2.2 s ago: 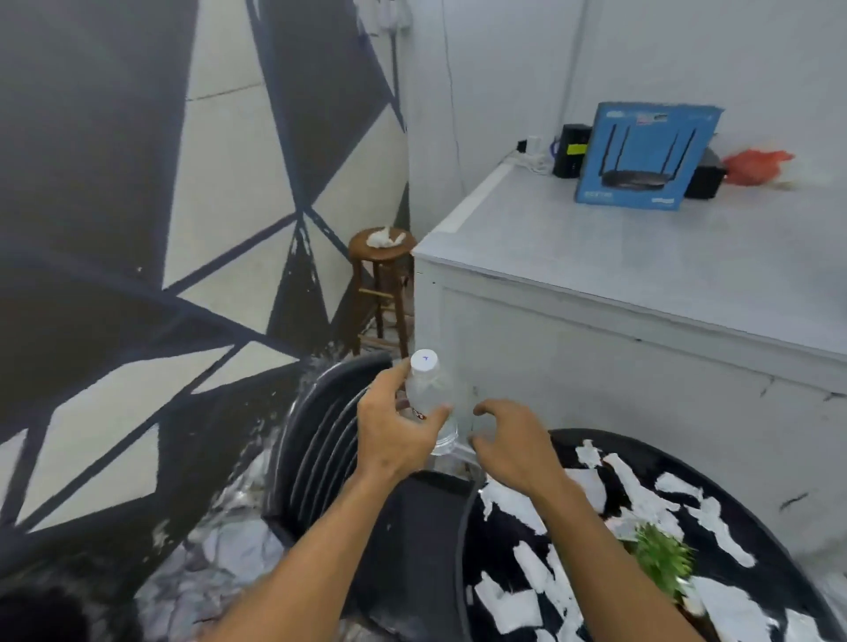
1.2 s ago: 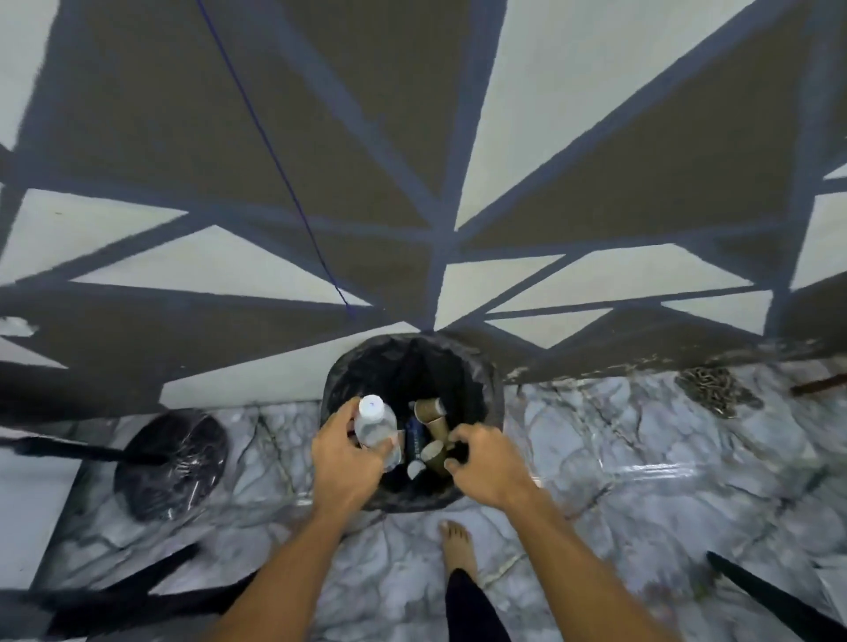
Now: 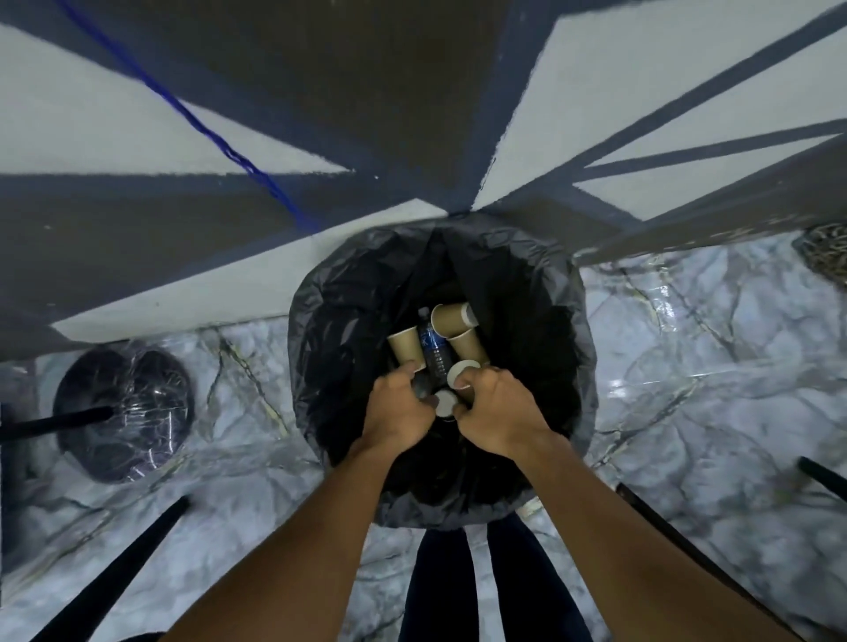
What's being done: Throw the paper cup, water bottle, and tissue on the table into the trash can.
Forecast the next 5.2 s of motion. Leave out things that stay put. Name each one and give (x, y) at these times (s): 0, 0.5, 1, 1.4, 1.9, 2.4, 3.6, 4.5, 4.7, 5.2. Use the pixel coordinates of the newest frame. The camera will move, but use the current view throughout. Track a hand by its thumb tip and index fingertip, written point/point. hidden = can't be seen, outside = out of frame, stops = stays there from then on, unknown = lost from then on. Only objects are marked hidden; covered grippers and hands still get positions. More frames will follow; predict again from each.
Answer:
left hand: (438, 396)/(424, 365) (710, 550)/(699, 437) unknown
right hand: (456, 404)/(456, 381) (844, 616)/(832, 526) unknown

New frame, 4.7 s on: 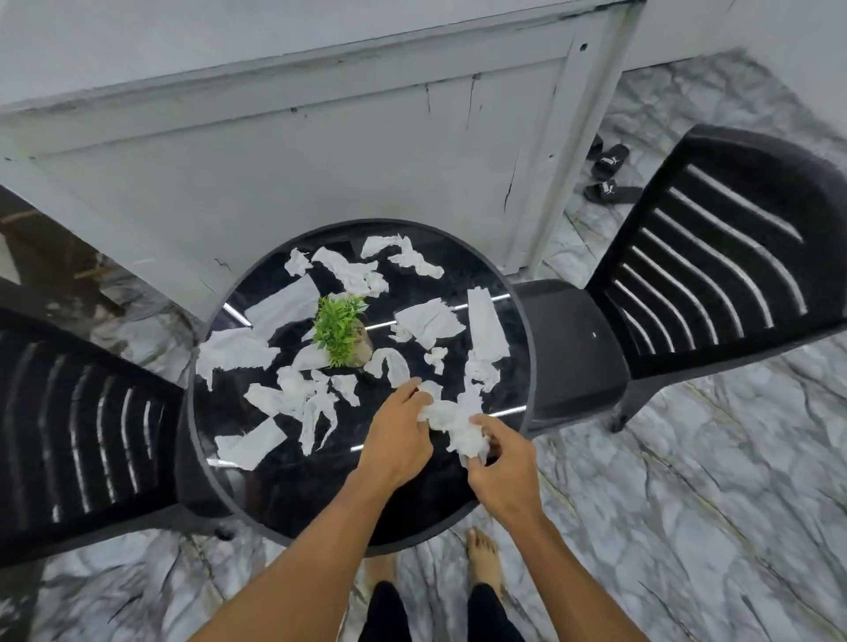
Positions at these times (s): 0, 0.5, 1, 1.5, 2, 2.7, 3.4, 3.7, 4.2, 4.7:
bunch of white tissue scraps: (455, 424) (458, 418) (475, 387) (468, 398) (437, 390) (362, 427) (334, 430) (328, 433) (339, 438) (271, 452)
left hand: (416, 423)/(430, 404) (423, 415)/(423, 392) (442, 392)/(453, 385) (444, 410)/(455, 378) (411, 391)/(411, 374) (340, 459)/(330, 444) (305, 456)/(307, 422) (313, 467)/(316, 450) (311, 473)/(320, 475) (242, 501)/(245, 480)
right hand: (477, 460)/(468, 425) (484, 446)/(468, 415) (505, 412)/(485, 385) (499, 410)/(476, 378) (470, 400)/(441, 375) (394, 417)/(384, 417) (368, 433)/(329, 396) (351, 434)/(326, 413) (370, 430)/(371, 434) (312, 434)/(307, 430)

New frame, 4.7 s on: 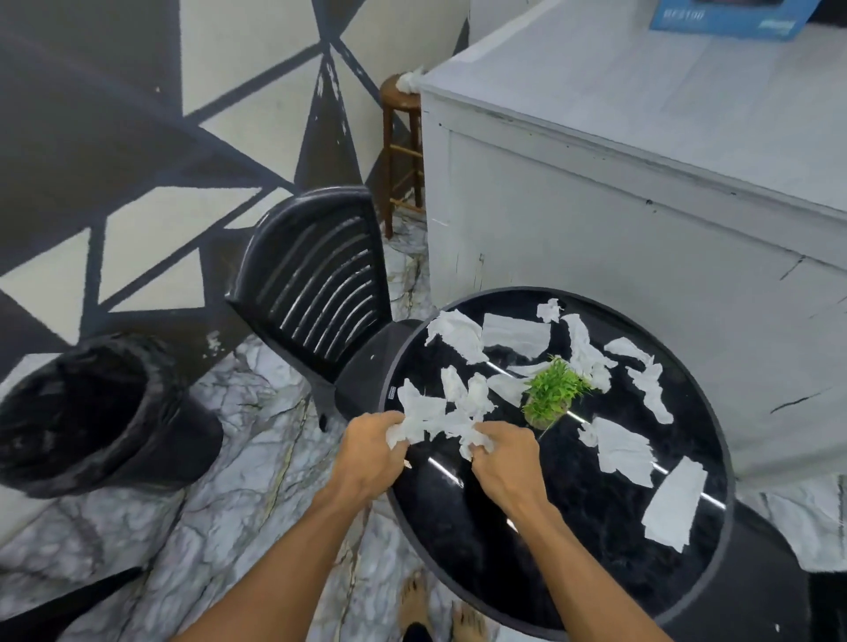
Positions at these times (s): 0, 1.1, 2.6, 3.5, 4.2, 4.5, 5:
bunch of white tissue scraps: (441, 429) (44, 367) (93, 430) (91, 430) (91, 430) hidden hidden
left hand: (403, 441)/(414, 430) outside/(5, 398) (88, 442)/(84, 440) (15, 409)/(16, 402) (32, 308)/(57, 291) (140, 315)/(170, 293) (296, 382)/(324, 358)
right hand: (478, 447)/(474, 439) (102, 351)/(106, 342) (105, 432)/(107, 432) (57, 378)/(58, 380) (84, 307)/(106, 294) (159, 331)/(192, 318) (312, 403)/(340, 390)

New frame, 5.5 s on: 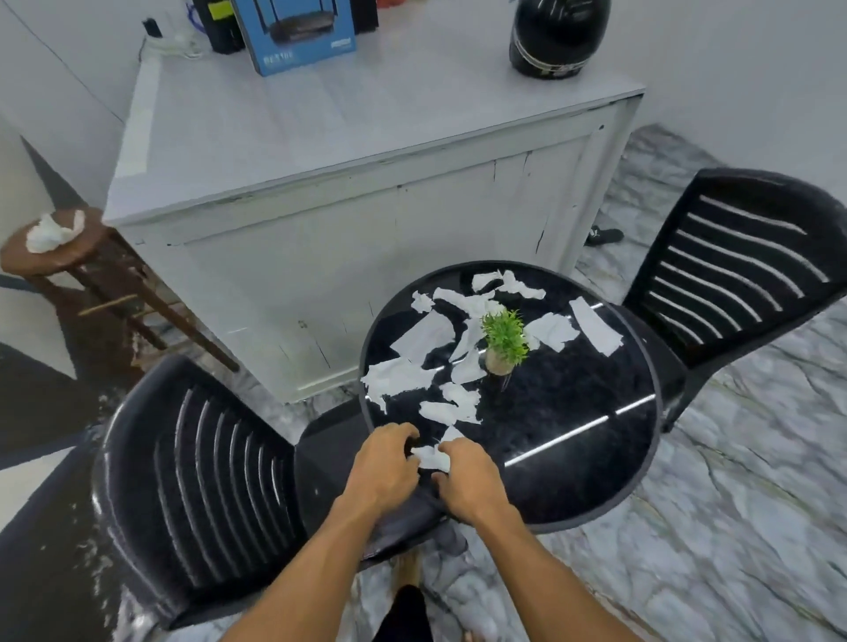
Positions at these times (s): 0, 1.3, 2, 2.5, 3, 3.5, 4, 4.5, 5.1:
crumpled white tissue wad: (396, 379) (417, 393) (429, 353) (437, 358) (481, 335) (459, 301) (560, 327) (549, 303) (487, 275)
long crumpled white tissue wad: (437, 454) (450, 407) (463, 400) (475, 402) (551, 342) (542, 342) (591, 335) (571, 331) (518, 289)
left hand: (416, 452)/(418, 430) (394, 392)/(409, 384) (414, 361)/(428, 350) (423, 358)/(435, 349) (473, 343)/(484, 319) (459, 301)/(460, 294) (561, 327)/(555, 317) (545, 305)/(546, 296) (488, 278)/(484, 269)
right hand: (437, 473)/(440, 450) (452, 404)/(446, 405) (464, 398)/(455, 387) (475, 393)/(466, 380) (549, 346)/(554, 333) (553, 340)/(547, 338) (594, 330)/(599, 320) (598, 341)/(587, 335) (535, 284)/(533, 278)

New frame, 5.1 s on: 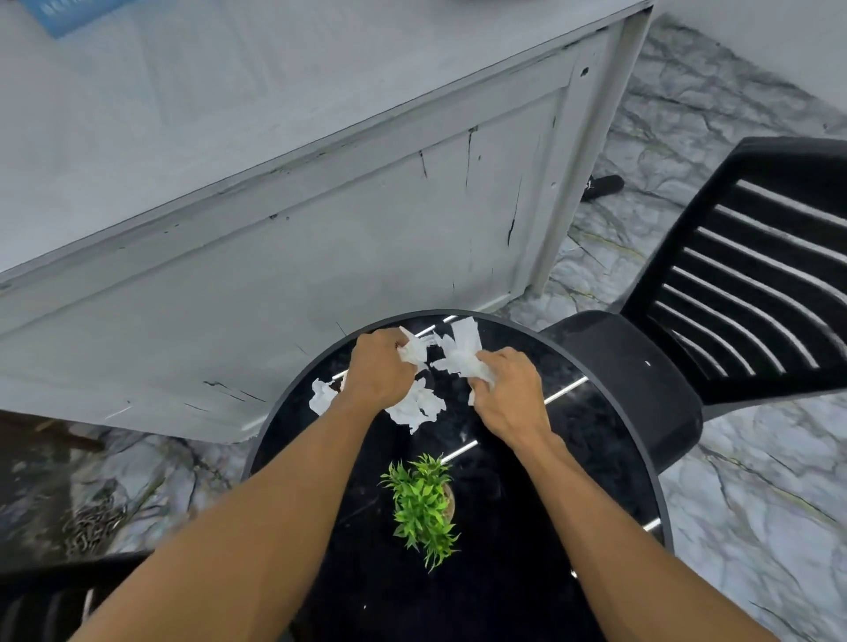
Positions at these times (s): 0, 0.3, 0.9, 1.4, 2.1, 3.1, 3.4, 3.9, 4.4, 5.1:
crumpled white tissue wad: (414, 348) (414, 351) (396, 319) (332, 381) (342, 415) outside outside outside outside outside
long crumpled white tissue wad: (464, 353) (458, 360) (468, 377) (395, 391) (379, 376) outside outside outside outside outside
left hand: (410, 366)/(406, 346) (408, 370)/(402, 352) (402, 331)/(391, 309) (327, 391)/(311, 373) (319, 440)/(309, 427) outside unknown
right hand: (479, 378)/(477, 362) (465, 384)/(465, 361) (468, 397)/(462, 398) (410, 414)/(397, 395) (363, 410)/(372, 381) outside outside outside outside outside

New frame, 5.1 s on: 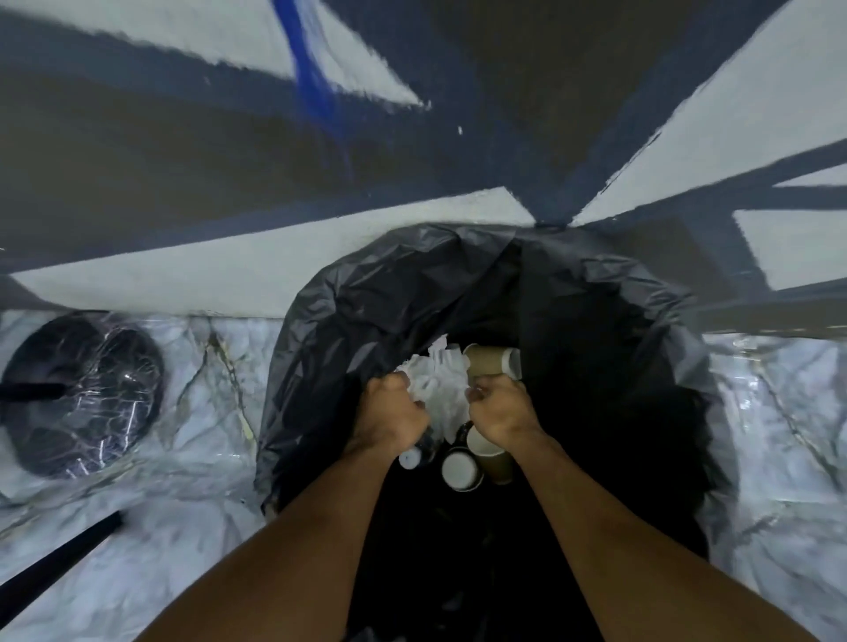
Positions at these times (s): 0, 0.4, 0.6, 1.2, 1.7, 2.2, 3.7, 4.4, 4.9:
crumpled white tissue wad: (421, 377) (415, 398) stops
long crumpled white tissue wad: (450, 380) (439, 400) stops
left hand: (416, 402)/(409, 388) (324, 485)/(340, 419) unknown
right hand: (467, 394)/(466, 390) (532, 474)/(508, 431) unknown

